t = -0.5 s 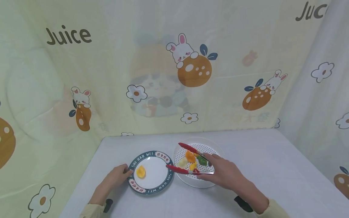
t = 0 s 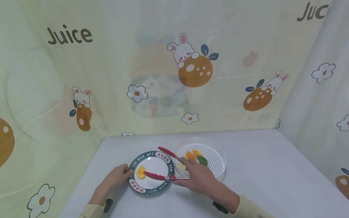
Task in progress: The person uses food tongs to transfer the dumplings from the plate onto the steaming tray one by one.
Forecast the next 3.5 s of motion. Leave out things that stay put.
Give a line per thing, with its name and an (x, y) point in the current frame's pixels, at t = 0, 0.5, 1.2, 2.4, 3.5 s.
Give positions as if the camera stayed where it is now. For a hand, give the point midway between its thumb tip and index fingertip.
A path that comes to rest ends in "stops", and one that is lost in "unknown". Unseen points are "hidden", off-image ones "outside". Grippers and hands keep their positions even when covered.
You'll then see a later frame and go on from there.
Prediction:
red-tipped metal food tongs: (169, 166) (157, 176) (156, 176) (159, 171) (185, 160)
yellow dumpling: (141, 173) (141, 173) (141, 173) (143, 165) (170, 151)
right hand: (183, 169) (169, 177) (167, 178) (170, 174) (197, 164)

